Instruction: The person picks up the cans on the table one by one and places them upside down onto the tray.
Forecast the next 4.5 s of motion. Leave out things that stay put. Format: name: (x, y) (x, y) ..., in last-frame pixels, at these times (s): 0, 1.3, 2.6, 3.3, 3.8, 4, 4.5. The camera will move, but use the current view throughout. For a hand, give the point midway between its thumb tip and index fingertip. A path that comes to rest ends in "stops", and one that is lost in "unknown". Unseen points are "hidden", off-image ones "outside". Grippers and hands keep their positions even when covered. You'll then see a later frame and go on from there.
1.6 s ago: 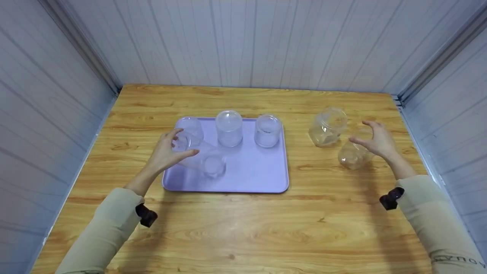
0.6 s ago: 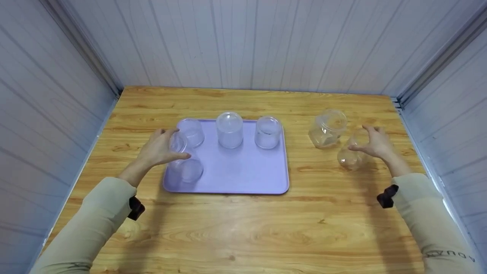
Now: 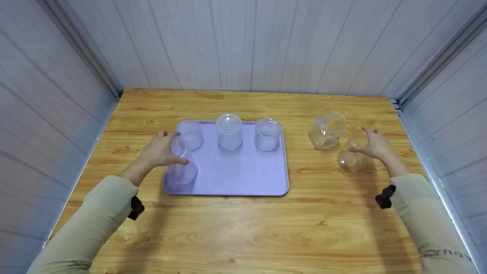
clear round plastic can: (355, 151) (349, 155) (326, 159) (311, 154) (301, 153) (297, 155) (284, 160)
left hand: (182, 146) (189, 128) (220, 133) (234, 143) (242, 149) (248, 152) (255, 160)
right hand: (353, 136) (352, 139) (338, 137) (324, 136) (315, 138) (311, 140) (298, 147)

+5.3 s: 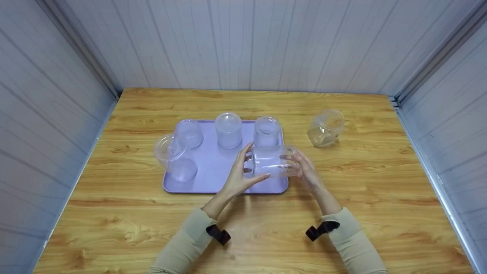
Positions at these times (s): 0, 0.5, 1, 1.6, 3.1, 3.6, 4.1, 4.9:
clear round plastic can: (272, 161) (271, 162) (265, 163) (254, 163) (235, 164) (229, 163) stops
left hand: (258, 157) (257, 157) (255, 156) (247, 157) (235, 154) stops
right hand: (288, 150) (285, 148) (291, 149) (293, 141) (315, 114) (321, 114) stops

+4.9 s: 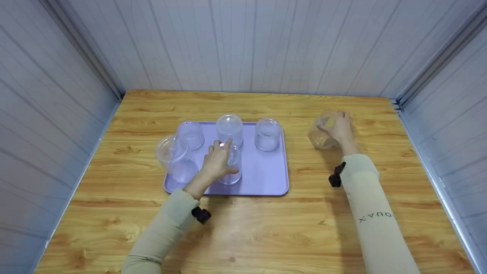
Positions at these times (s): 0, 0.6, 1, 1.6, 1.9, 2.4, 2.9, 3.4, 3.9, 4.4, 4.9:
clear square plastic can: (326, 130) (326, 130) (322, 130) (318, 129) (314, 130) (307, 134) (300, 141) (293, 146) (287, 154) stops
left hand: (233, 154) (233, 153) (232, 148) (235, 140) (238, 139) (251, 140) (260, 141) (270, 149) (274, 155) stops
right hand: (326, 117) (325, 117) (323, 116) (321, 115) (320, 116) (318, 122) (314, 130) (309, 137) (301, 146) stops

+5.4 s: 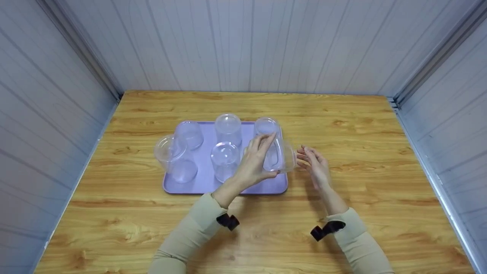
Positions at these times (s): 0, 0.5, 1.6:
clear square plastic can: (277, 155) (272, 160) (270, 164)

